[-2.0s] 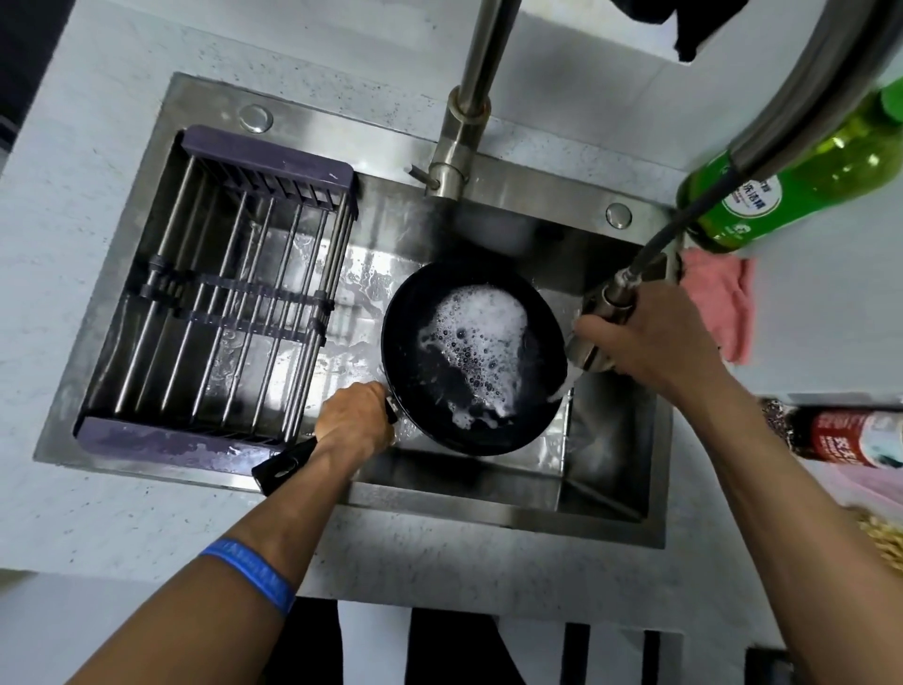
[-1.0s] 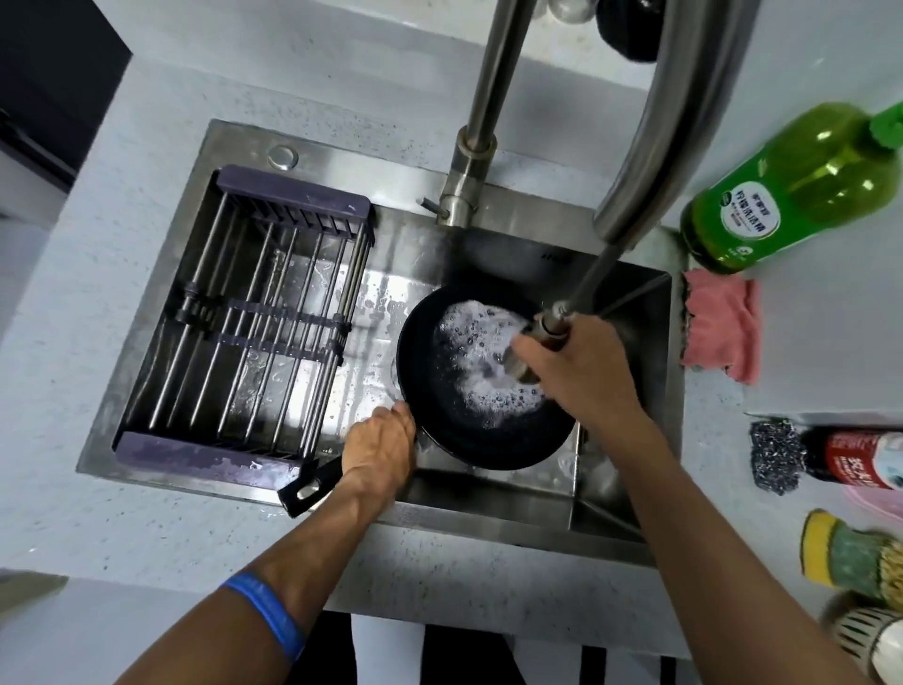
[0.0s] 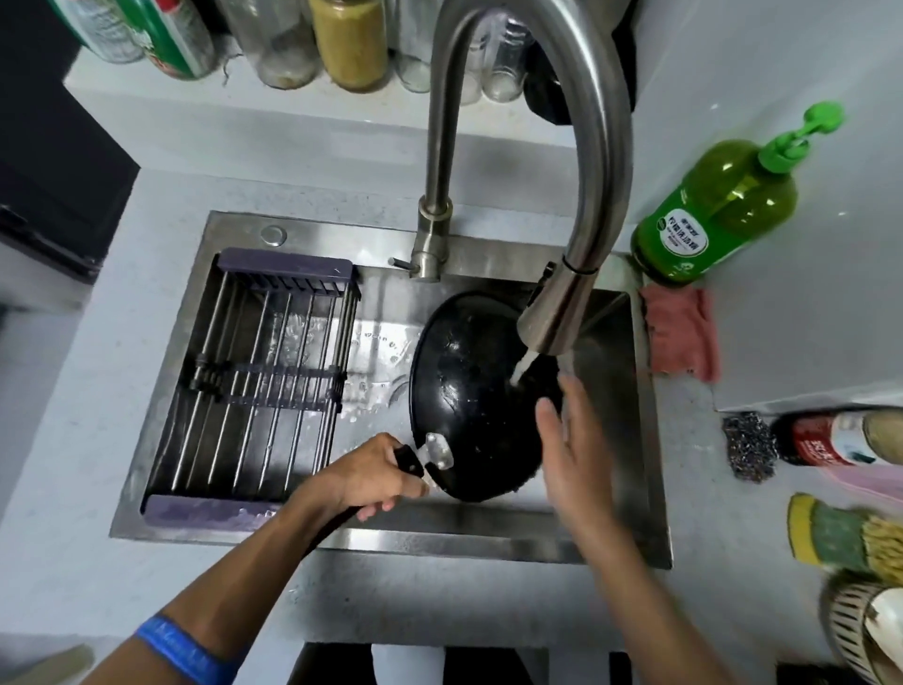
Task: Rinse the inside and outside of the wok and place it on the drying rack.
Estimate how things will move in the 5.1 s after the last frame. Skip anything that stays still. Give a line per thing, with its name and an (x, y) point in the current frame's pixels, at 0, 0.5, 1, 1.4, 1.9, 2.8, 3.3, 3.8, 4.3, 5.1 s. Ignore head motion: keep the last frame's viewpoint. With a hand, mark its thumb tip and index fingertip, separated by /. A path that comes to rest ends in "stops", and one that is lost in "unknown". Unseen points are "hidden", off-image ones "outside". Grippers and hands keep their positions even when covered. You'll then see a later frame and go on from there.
black wok: (483, 397) (482, 408) (497, 416) (517, 422) (465, 416) (464, 414) (461, 417) (511, 406) (495, 416) (475, 403)
left hand: (428, 492)/(414, 491) (435, 511)/(418, 508) (457, 522)/(433, 515) (480, 527)/(454, 535) (447, 537)/(411, 557) (418, 543)/(402, 540) (413, 541)/(395, 547) (393, 495)/(392, 472) (388, 506)/(375, 480) (378, 506)/(356, 478)
right hand: (535, 399)/(548, 367) (463, 332)/(473, 313) (482, 324)/(508, 317) (443, 396)/(442, 359) (533, 351)/(523, 365) (480, 325)/(500, 334) (525, 367)/(518, 373) (576, 450)/(570, 421) (457, 427)/(469, 379) (446, 384)/(467, 345)

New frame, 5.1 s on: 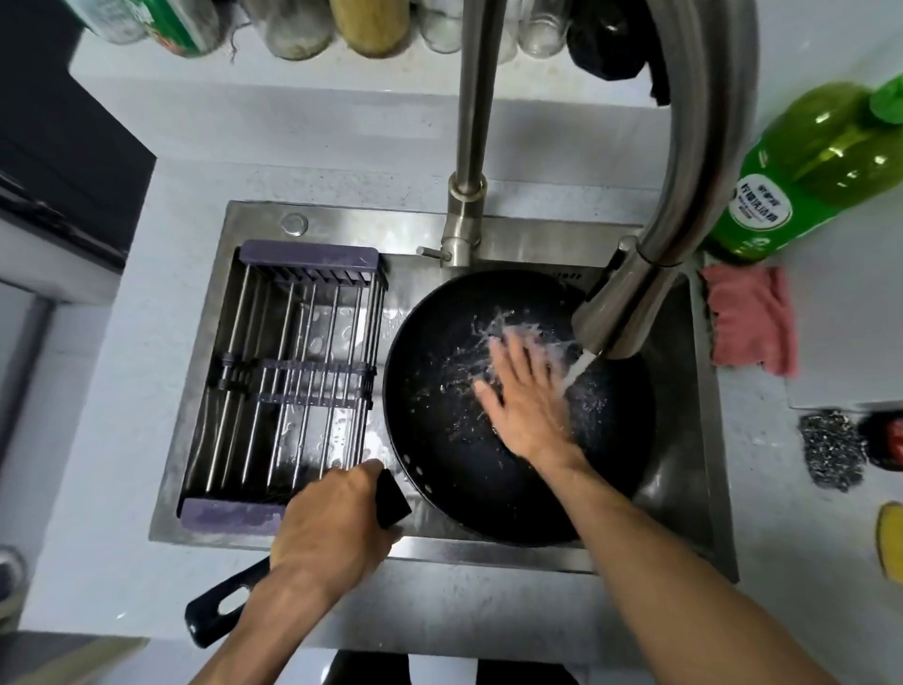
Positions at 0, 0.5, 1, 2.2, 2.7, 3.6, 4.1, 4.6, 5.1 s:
black wok: (516, 407) (556, 442) (520, 430) (459, 450) (170, 413) outside outside outside (21, 368)
steel pull-out faucet sprayer: (624, 304) (624, 304) (624, 304) (644, 309) (516, 348) (263, 296) (293, 331) (316, 325) (364, 306)
left hand: (413, 519)/(390, 488) (415, 546)/(407, 507) (414, 541)/(405, 495) (388, 629)/(339, 652) (191, 650)/outside (83, 509)/(41, 549) (77, 508)/(41, 543) (78, 526)/(31, 574) (113, 545)/(63, 591)
right hand: (483, 381)/(504, 338) (444, 357)/(486, 317) (488, 407)/(503, 366) (614, 275)/(631, 294) (490, 340)/(497, 353) (254, 285)/(254, 300) (273, 337)/(286, 344) (308, 329)/(310, 305) (350, 313)/(354, 283)

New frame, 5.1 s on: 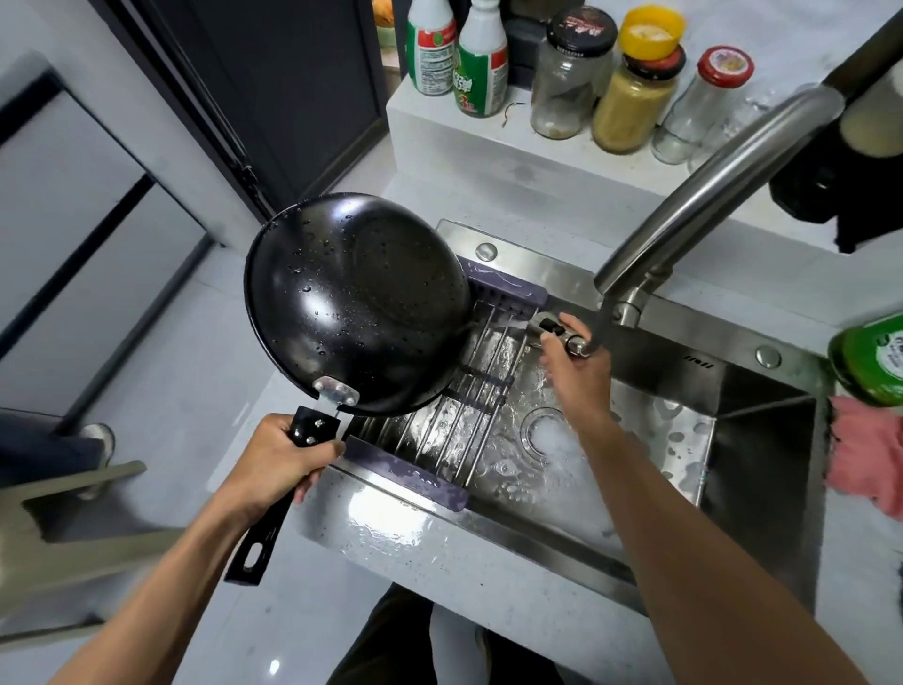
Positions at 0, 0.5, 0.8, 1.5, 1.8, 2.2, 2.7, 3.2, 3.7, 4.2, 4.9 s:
black wok: (358, 304) (418, 344) (420, 352) stops
steel pull-out faucet sprayer: (555, 333) (648, 386) (660, 387) (670, 386) (732, 395) (764, 406) (788, 406) (753, 396) (762, 393) stops
purple and steel drying rack: (459, 388) (459, 388) (459, 388) (489, 416) (496, 403) (498, 403) (495, 403) (508, 352) (480, 393) (472, 391) (473, 387)
left hand: (341, 446)/(318, 465) (378, 477)/(370, 486) (396, 471)/(387, 469) (461, 510)/(472, 478) (472, 506)/(491, 476) (480, 491)/(468, 480) (480, 497)/(466, 491) (547, 386)/(545, 365) (494, 301)/(501, 280) (496, 292)/(520, 260) (492, 272)/(505, 264)
right hand: (547, 336)/(556, 314) (639, 392)/(651, 368) (648, 392)/(658, 367) (648, 384)/(657, 357) (698, 390)/(708, 366) (726, 401)/(731, 381) (741, 401)/(749, 380) (721, 398)/(730, 374) (539, 405)/(552, 404) (509, 371)/(504, 366) (523, 369)/(523, 375)

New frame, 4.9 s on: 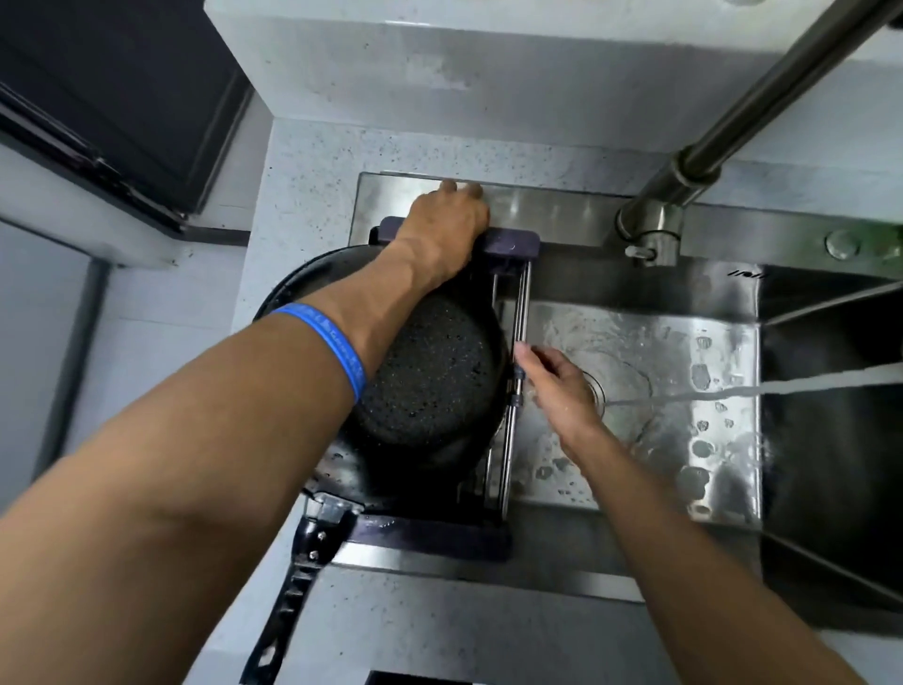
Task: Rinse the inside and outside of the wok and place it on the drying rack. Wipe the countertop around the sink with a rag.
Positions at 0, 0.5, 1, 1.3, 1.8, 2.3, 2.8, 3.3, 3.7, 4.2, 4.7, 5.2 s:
steel pull-out faucet sprayer: outside outside outside outside outside outside outside outside outside (859, 470) (816, 454) outside
left hand: (455, 235)/(469, 217) (454, 237)/(467, 215) (491, 286)/(494, 247) (601, 469)/(607, 413) (609, 580)/(602, 567) (607, 591)/(603, 586) (612, 591)/(608, 586) (609, 593)/(601, 578) (560, 613)/(522, 557) (538, 596)/(515, 554) (538, 597)/(520, 560) (646, 559)/(633, 515)
right hand: (534, 359)/(533, 363) (447, 563)/(442, 530) (534, 515)/(522, 495) outside outside outside outside outside outside (831, 454)/(849, 475) (765, 470)/(781, 454) outside

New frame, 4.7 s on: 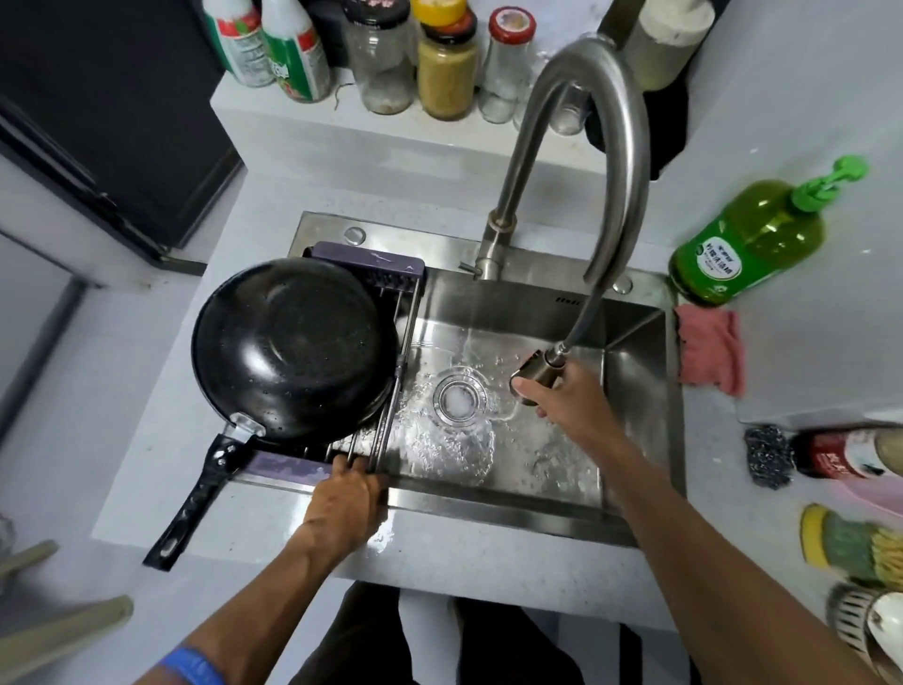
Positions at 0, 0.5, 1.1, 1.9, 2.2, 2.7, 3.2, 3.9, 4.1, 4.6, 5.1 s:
steel pull-out faucet sprayer: (538, 374) (562, 316) stops
pink and green rag: (710, 347) (710, 347) (691, 349) (515, 366) (515, 391) (529, 375) (518, 403) (501, 446) (529, 445) (613, 531) (676, 599)
left hand: (387, 496)/(382, 479) (461, 466)/(461, 444) (515, 450)/(522, 447) (497, 389)/(501, 372) (522, 389)/(523, 383) (526, 371)/(538, 375) (500, 383)/(526, 404) (515, 428)/(525, 430) (524, 467)/(540, 422) (589, 508)/(574, 447) (626, 601)/(636, 613)
right hand: (510, 384)/(523, 377) (594, 345)/(603, 313) (648, 373)/(653, 381) (536, 357)/(533, 347) (549, 348)/(540, 347) (526, 366)/(524, 368) (514, 404)/(506, 397) (520, 427)/(529, 398) (546, 446)/(541, 434) (654, 502)/(636, 501) (724, 604)/(729, 605)

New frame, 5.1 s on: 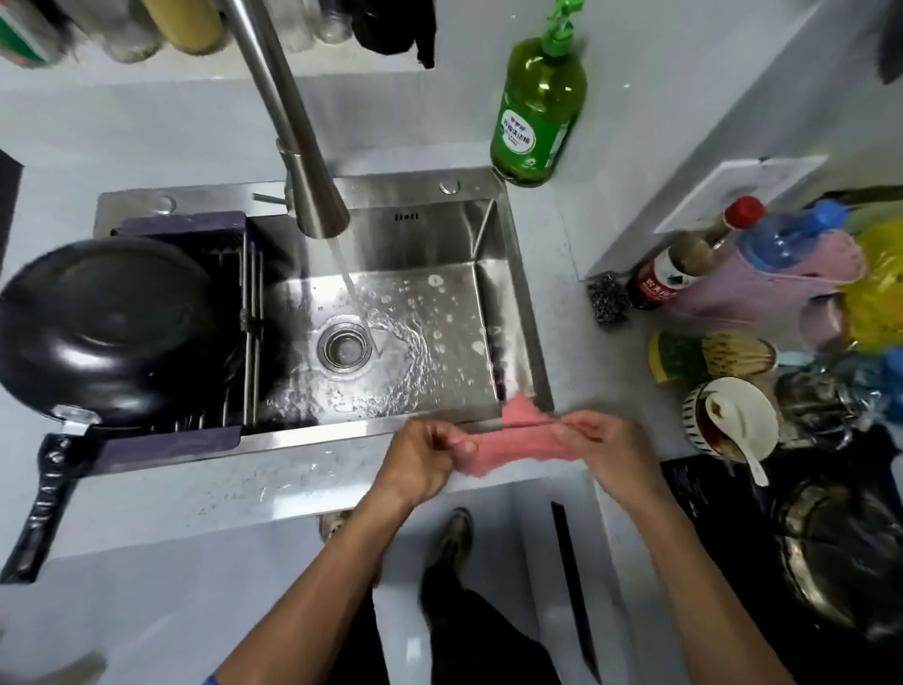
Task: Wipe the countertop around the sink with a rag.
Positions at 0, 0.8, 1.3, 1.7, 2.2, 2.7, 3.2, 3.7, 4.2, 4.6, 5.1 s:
black wok: (113, 335) (113, 335) (113, 335) (113, 335) (113, 335) (104, 330) (126, 334) (145, 329) (149, 333) (123, 339) (157, 351)
pink and green rag: (516, 439) (501, 425) (463, 439) (455, 431) (274, 470) (107, 491) (80, 516) (22, 512) outside outside (11, 276)
left hand: (472, 455)/(473, 459) (399, 488)/(400, 481) (310, 480)/(325, 468) (263, 534)/(273, 512) (42, 548)/(37, 527) (21, 552)/outside (21, 575)/(38, 553) outside (3, 487)/outside (31, 420)/outside (28, 313)/(14, 267)
right hand: (556, 429)/(553, 426) (471, 424)/(497, 395) (427, 457)/(447, 414) (427, 445)/(441, 408) (254, 501)/(268, 452) (66, 531)/(91, 488) (55, 501)/(79, 487) (56, 492)/(80, 496) (55, 490)/(102, 489) (26, 444)/(64, 460) outside/(6, 271)

